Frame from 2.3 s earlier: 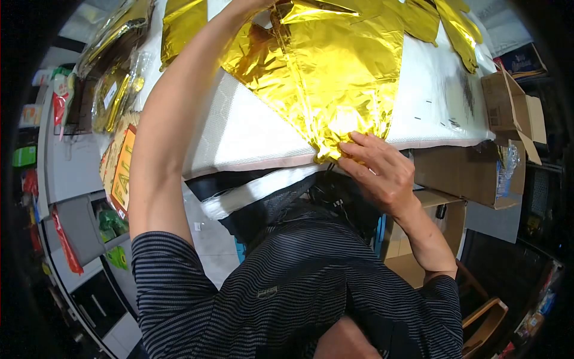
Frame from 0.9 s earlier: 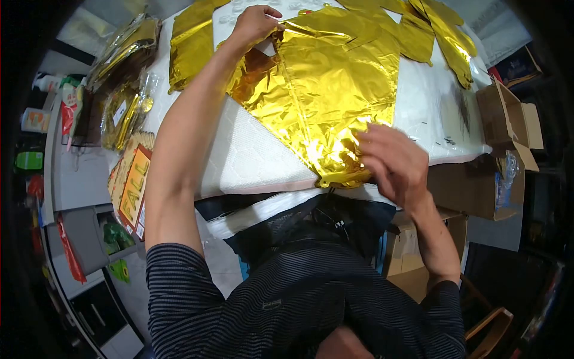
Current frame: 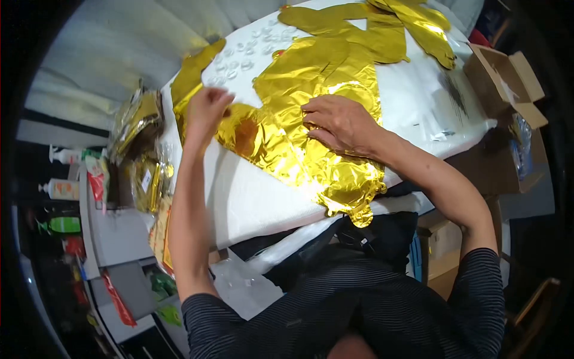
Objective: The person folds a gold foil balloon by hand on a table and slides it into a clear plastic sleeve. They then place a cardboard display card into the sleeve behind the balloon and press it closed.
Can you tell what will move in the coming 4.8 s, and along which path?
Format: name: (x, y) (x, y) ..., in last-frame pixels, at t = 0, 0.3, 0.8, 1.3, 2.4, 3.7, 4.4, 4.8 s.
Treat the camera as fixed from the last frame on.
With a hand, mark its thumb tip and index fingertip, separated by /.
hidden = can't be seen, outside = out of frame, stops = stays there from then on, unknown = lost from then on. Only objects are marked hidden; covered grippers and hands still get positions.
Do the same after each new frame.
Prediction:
gold foil letter balloon: (314, 126) (307, 125) (312, 128) (324, 129) (324, 132) stops
left hand: (232, 96)/(228, 95) (213, 153)/(220, 156) (240, 132)/(239, 141) (257, 112)/(255, 105) (286, 167)/(263, 128) (288, 163)/(269, 124) (304, 153)/(281, 116) (305, 153)/(285, 118)
right hand: (314, 134)/(310, 121) (314, 133)/(310, 121) (313, 133)/(311, 121) (313, 133)/(310, 120) (313, 131)/(307, 120) (313, 132)/(305, 119) (316, 131)/(308, 119) (317, 117)/(309, 103)

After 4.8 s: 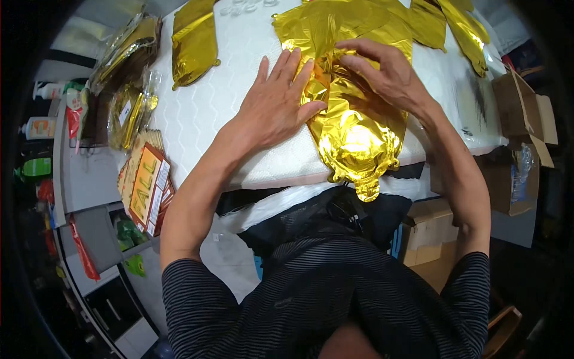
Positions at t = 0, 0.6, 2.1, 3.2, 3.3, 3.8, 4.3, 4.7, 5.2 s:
gold foil letter balloon: (345, 90) (347, 80) (355, 81) (341, 86) (340, 85) (333, 83) (336, 83) (333, 80) (338, 82)
right hand: (347, 68)/(341, 53) (335, 82)/(329, 68) (399, 40)/(408, 55) (325, 52)/(332, 48) (334, 42)/(340, 38) (330, 48)/(328, 42) (333, 31)/(341, 36) (336, 32)/(330, 31) (346, 72)/(330, 49)

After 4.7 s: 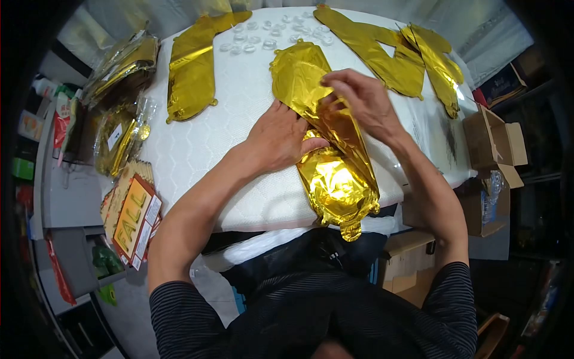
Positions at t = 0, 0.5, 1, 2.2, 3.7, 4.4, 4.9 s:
gold foil letter balloon: (324, 133) (328, 134) (325, 133) (324, 133) (332, 139) (331, 149) (330, 150)
left hand: (326, 144)/(318, 102) (324, 143)/(317, 102) (325, 142)/(315, 99) (306, 145)/(302, 117) (319, 139)/(315, 100) (318, 138)/(318, 101) (319, 139)/(323, 105)
right hand: (332, 88)/(325, 86) (335, 126)/(323, 103) (327, 128)/(316, 97) (326, 130)/(322, 100) (381, 144)/(364, 121) (367, 166)/(363, 149) (376, 164)/(366, 149)

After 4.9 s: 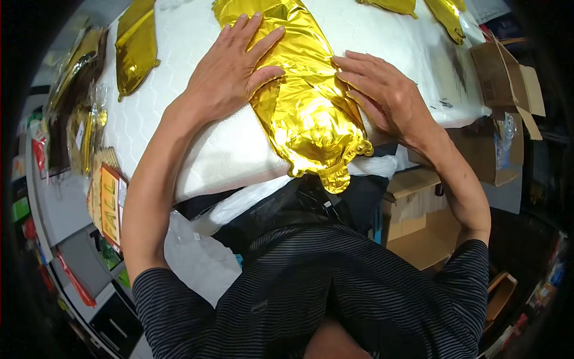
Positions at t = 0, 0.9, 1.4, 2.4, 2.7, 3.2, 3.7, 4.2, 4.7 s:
gold foil letter balloon: (295, 81) (295, 74) (284, 74) (295, 73) (292, 65) (295, 68) (298, 68) (285, 55) (262, 10)
left hand: (279, 69)/(280, 29) (280, 69)/(278, 28) (276, 71)/(273, 27) (279, 70)/(279, 29) (279, 71)/(279, 29) (281, 71)/(280, 29) (281, 70)/(279, 28) (252, 55)/(264, 32) (240, 55)/(254, 39)
right hand: (360, 91)/(343, 73) (375, 109)/(365, 97) (310, 200)/(268, 144) (389, 122)/(370, 109) (367, 102)/(346, 85) (369, 101)/(359, 89) (344, 79)/(320, 67) (335, 44)/(320, 43) (304, 8)/(312, 23)

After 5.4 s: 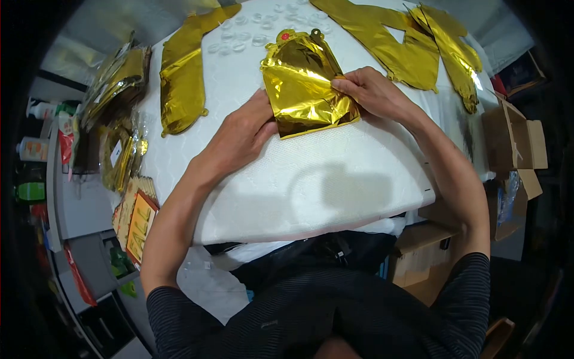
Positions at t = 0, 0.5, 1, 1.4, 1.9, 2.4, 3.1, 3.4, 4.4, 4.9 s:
left hand: (276, 126)/(287, 105) (272, 124)/(282, 108) (291, 120)/(302, 100) (320, 155)/(321, 98) (322, 153)/(317, 99) (321, 154)/(320, 99) (323, 153)/(322, 101) (323, 152)/(320, 101) (295, 129)/(285, 85) unknown
right hand: (332, 81)/(346, 100) (333, 75)/(338, 84) (329, 78)/(340, 91) (327, 77)/(339, 93) (337, 87)/(343, 89) (355, 113)/(354, 89) (338, 147)/(339, 94) (333, 106)/(329, 70) (305, 96)/(309, 62) (332, 46)/(337, 48)

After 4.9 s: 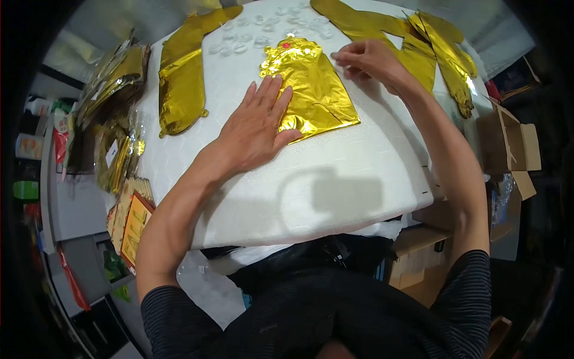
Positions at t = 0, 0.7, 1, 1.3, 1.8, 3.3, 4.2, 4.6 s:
gold foil letter balloon: (302, 89) (305, 86) (302, 83) (302, 58) (309, 178) (304, 162) stops
right hand: (335, 51)/(339, 53) (317, 70)/(334, 71) (319, 65)/(338, 68) (327, 54)/(340, 62) (352, 173)/(339, 167) (342, 173)/(355, 177) (334, 168)/(355, 176) (336, 168)/(352, 175)

